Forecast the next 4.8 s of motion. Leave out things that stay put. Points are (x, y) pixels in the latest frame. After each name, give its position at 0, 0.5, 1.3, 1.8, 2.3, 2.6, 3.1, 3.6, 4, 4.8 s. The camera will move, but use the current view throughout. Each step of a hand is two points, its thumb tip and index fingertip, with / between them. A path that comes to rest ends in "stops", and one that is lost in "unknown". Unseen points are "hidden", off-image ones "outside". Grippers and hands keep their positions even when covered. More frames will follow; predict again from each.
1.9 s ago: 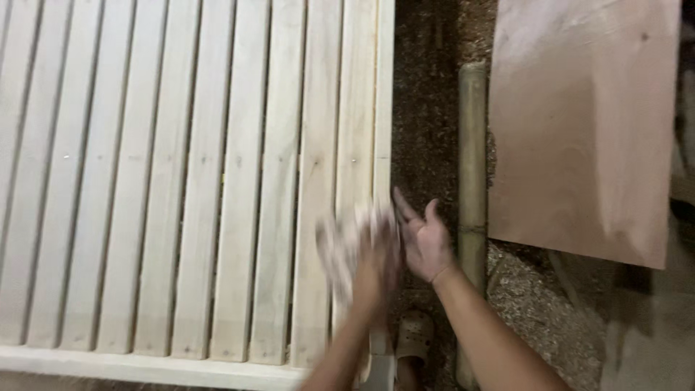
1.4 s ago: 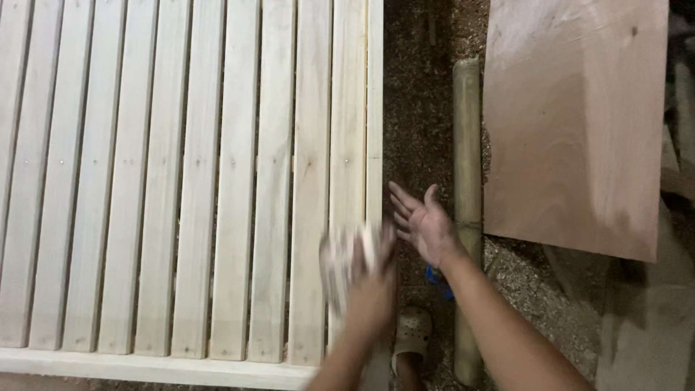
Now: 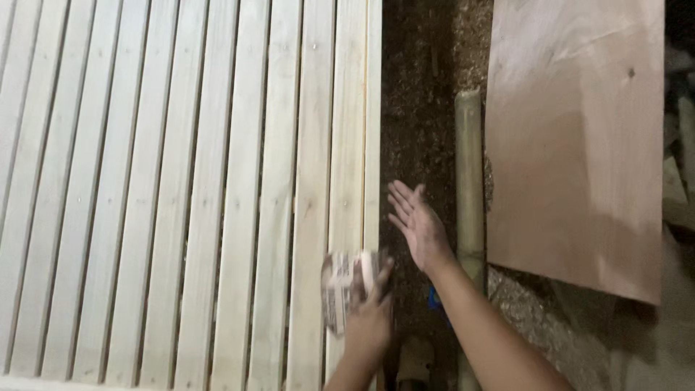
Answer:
folded sandpaper sheet with printed backing: (354, 289) (362, 146) (359, 144) (361, 39) (361, 227) (314, 306) (334, 146) (331, 137) (328, 213) (337, 94)
left hand: (387, 295)/(396, 278) (401, 154)/(403, 140) (397, 155)/(396, 122) (394, 53)/(395, 50) (400, 249)/(397, 220) (357, 319)/(350, 284) (371, 154)/(373, 128) (371, 137)/(368, 113) (368, 213)/(369, 185) (375, 97)/(374, 80)
right hand: (423, 187)/(398, 182) (413, 132)/(403, 125) (370, 137)/(358, 116) (371, 24)/(360, 25) (376, 236)/(363, 210) (358, 197)/(363, 156) (369, 119)/(365, 82) (373, 97)/(373, 59) (374, 96)/(376, 63) (378, 100)/(377, 62)

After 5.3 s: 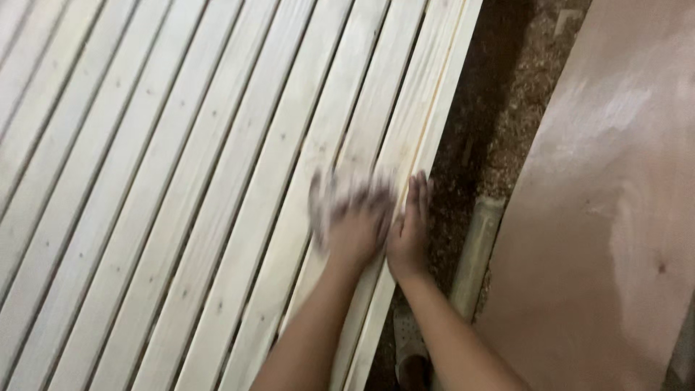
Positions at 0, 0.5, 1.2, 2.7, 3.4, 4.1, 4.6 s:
folded sandpaper sheet with printed backing: (350, 211) (321, 259) (329, 203) (258, 314) (282, 230) (320, 218) (320, 229)
left hand: (389, 220)/(391, 199) (360, 261)/(359, 234) (366, 216)/(368, 193) (299, 318)/(298, 291) (327, 229)/(326, 206) (364, 219)/(362, 197) (361, 239)/(363, 215)
right hand: (404, 212)/(414, 174) (404, 207)/(414, 171) (385, 211)/(402, 178) (386, 228)/(394, 197) (381, 234)/(390, 201) (375, 246)/(384, 213) (378, 252)/(383, 216)

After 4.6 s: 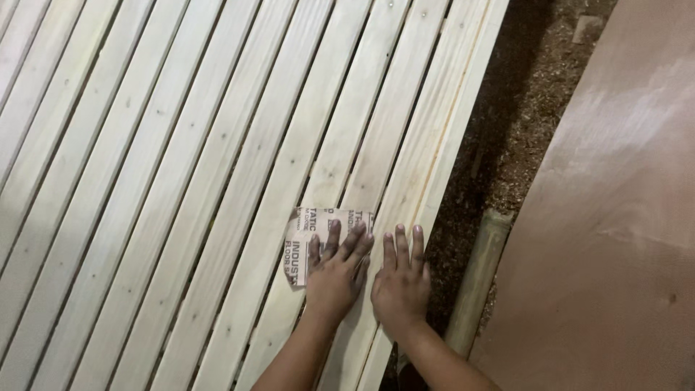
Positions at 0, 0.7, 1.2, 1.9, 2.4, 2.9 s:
folded sandpaper sheet with printed backing: (327, 245) (322, 210) (301, 346) (323, 277) (332, 292) (336, 274)
left hand: (368, 257)/(370, 233) (284, 203)/(316, 185) (339, 366)/(342, 337) (363, 303)/(365, 270) (370, 316)/(380, 282) (369, 301)/(383, 269)
right hand: (385, 270)/(390, 234) (387, 278)/(395, 244) (395, 286)/(393, 252) (390, 290)/(389, 254) (391, 292)/(402, 253) (394, 295)/(397, 256)

